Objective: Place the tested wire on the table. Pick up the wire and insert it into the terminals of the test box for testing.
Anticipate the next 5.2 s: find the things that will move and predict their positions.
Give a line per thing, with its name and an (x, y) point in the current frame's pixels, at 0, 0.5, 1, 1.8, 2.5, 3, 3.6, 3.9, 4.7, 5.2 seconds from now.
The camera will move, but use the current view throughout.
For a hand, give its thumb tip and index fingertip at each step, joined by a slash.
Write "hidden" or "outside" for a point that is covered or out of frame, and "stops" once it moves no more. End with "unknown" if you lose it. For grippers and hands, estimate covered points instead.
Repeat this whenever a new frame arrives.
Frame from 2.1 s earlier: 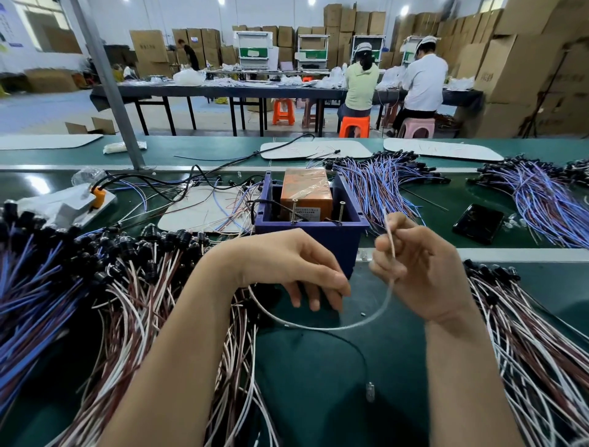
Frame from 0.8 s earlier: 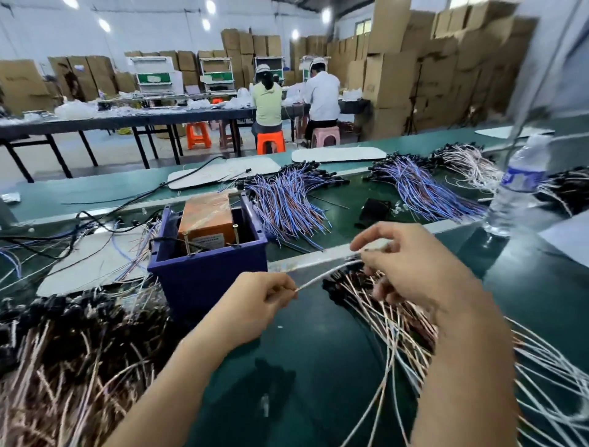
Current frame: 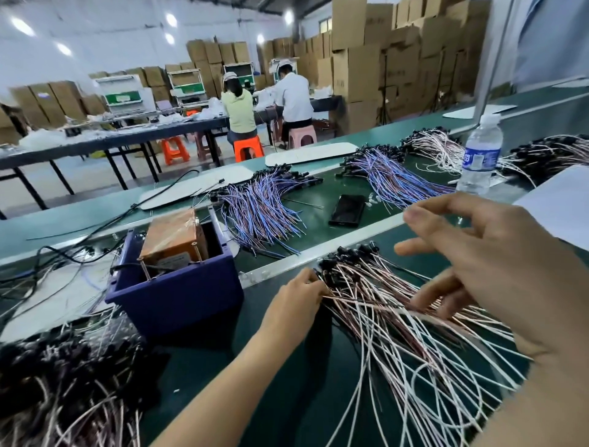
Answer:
white and brown wire with black bulb socket: hidden hidden hidden (147, 344) (190, 256) (181, 277) (173, 308) (171, 311) (186, 333) (201, 339)
left hand: (319, 291)/(328, 288) (297, 305)/(319, 277) (132, 384)/(139, 371) (192, 279)/(185, 276) (93, 266)/(125, 245) outside (40, 242)/(45, 223) (28, 240)/(40, 217) (159, 281)/(168, 283) (158, 292)/(161, 298)
right hand: (405, 208)/(398, 213) (319, 229)/(320, 239) (210, 271)/(216, 281) (183, 302)/(190, 297) (284, 266)/(287, 273) (283, 291)/(287, 290) (166, 395)/(162, 384) (186, 377)/(179, 369) (210, 329)/(200, 325) (221, 270)/(217, 278)

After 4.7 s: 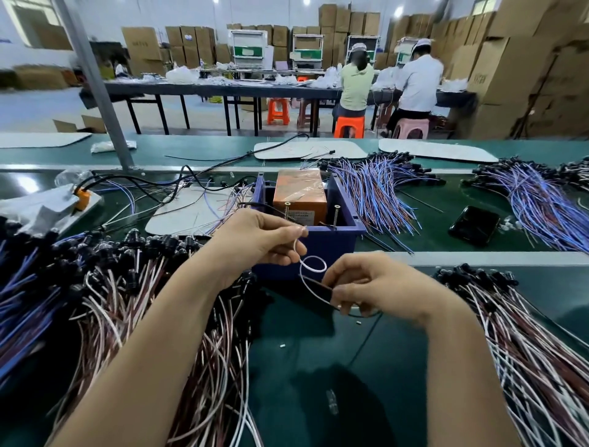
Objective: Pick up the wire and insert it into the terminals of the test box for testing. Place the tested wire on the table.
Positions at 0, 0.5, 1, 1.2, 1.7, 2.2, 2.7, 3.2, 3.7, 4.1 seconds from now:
white and brown wire with black bulb socket: (311, 289) (318, 300) (317, 302) (317, 303) (317, 304) (317, 303) (288, 274) (311, 264) (335, 256) (342, 262)
left hand: (301, 231)/(308, 237) (291, 240)/(292, 247) (283, 233)/(288, 249) (284, 234)/(289, 248) (283, 233)/(288, 247) (284, 233)/(289, 246) (290, 179)/(300, 189) (341, 194)/(356, 190) (388, 311)/(388, 306) (395, 266)/(411, 268)
right hand: (331, 296)/(325, 288) (354, 242)/(349, 249) (348, 242)/(346, 249) (343, 245)/(340, 251) (341, 246)/(338, 253) (340, 247)/(336, 253) (338, 225)/(339, 235) (375, 191)/(366, 199) (398, 190)/(392, 198) (423, 216)/(399, 250)

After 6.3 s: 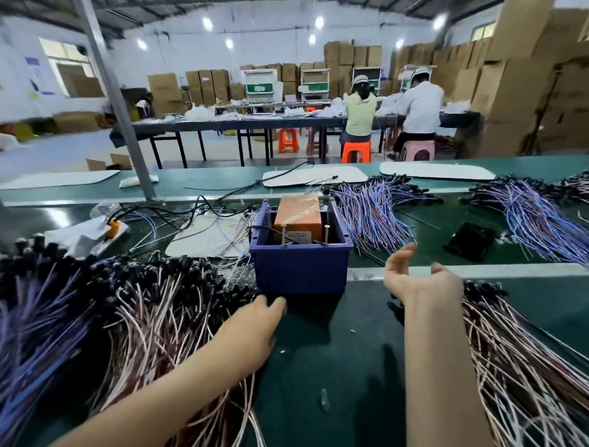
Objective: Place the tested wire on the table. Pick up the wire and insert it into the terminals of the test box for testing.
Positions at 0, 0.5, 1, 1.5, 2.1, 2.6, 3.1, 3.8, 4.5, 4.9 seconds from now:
white and brown wire with black bulb socket: hidden (339, 311) (352, 280) (322, 262) (302, 263) (279, 273) stops
left hand: (270, 330)/(281, 308) (289, 193)/(290, 190) (327, 273)/(331, 258) (329, 260)/(339, 270) (309, 247)/(319, 263) (285, 252)/(287, 260) (278, 248)/(276, 252) (273, 249)/(276, 246) stops
right hand: (421, 262)/(406, 256) (319, 235)/(316, 270) (371, 234)/(406, 187) (381, 208)/(355, 210) (392, 222)/(378, 243) (357, 254)/(352, 261) (347, 254)/(339, 259) (344, 256)/(331, 271) (332, 252)/(318, 269) (330, 252)/(316, 268)

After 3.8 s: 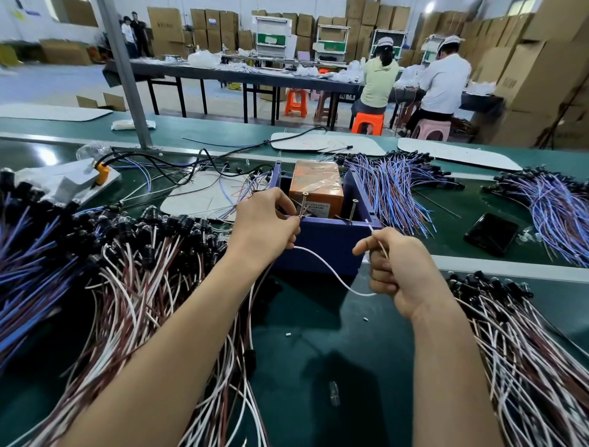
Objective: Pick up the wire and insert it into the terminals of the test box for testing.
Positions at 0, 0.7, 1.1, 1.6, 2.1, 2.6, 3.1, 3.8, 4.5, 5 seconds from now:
white and brown wire with black bulb socket: (296, 248) (293, 247) (291, 246) (290, 248) (291, 248) (291, 248) (308, 228) (344, 274) (433, 298) (433, 307)
left hand: (289, 219)/(294, 216) (292, 217)/(291, 213) (292, 217)/(291, 214) (292, 217)/(292, 215) (292, 219)/(293, 218) (294, 220)/(292, 218) (342, 182)/(348, 170) (398, 240)/(369, 223) (433, 322)/(425, 295) (450, 316)/(471, 300)
right hand: (371, 237)/(356, 253) (356, 231)/(339, 248) (353, 230)/(336, 247) (350, 231)/(334, 249) (350, 230)/(335, 249) (350, 232)/(334, 249) (364, 188)/(336, 195) (397, 200)/(386, 212) (521, 249)/(514, 250) (483, 250)/(469, 247)

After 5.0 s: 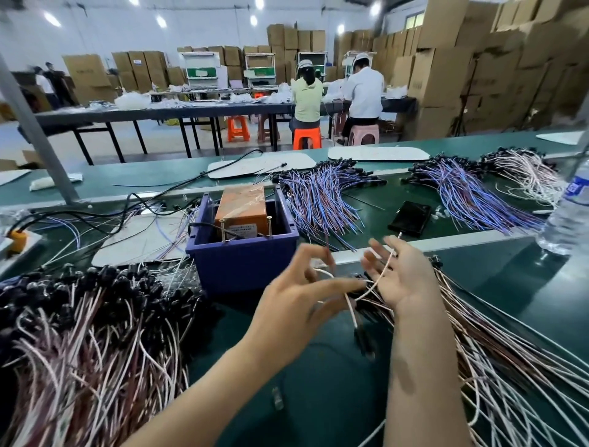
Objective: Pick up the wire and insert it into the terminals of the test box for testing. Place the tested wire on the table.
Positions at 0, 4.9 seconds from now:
left hand: (351, 299)/(364, 282) (251, 268)/(258, 273)
right hand: (383, 236)/(373, 237) (308, 273)/(308, 263)

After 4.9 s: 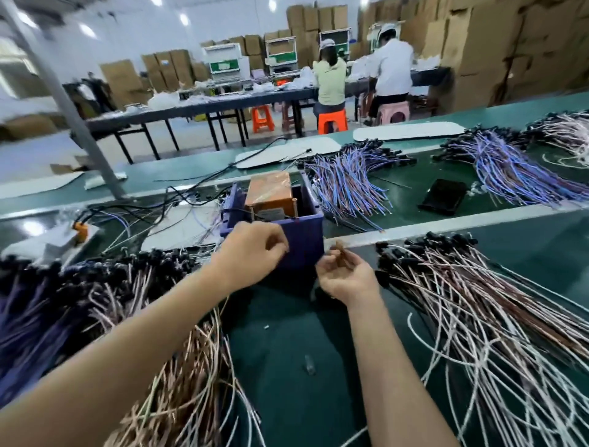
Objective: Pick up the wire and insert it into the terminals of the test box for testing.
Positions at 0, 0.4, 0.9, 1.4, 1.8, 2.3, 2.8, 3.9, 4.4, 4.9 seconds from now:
white and brown wire with black bulb socket: hidden hidden (257, 289) (285, 256) (299, 287) (328, 289) (339, 291) (294, 290) (287, 290) (286, 293)
left hand: (279, 248)/(286, 253) (228, 286)/(234, 270) (278, 199)/(275, 181) (249, 245)/(283, 231) (287, 258)/(286, 255) (329, 305)/(316, 296) (297, 287)/(302, 283) (277, 215)/(287, 209) (274, 196)/(284, 192) (286, 209)/(285, 210)
right hand: (335, 253)/(334, 243) (333, 255)/(331, 243) (265, 231)/(255, 256) (328, 207)/(320, 212) (327, 206)/(338, 196) (328, 205)/(309, 211) (349, 218)/(336, 203) (342, 219)/(327, 221) (334, 221)/(322, 229) (305, 216)/(305, 219)

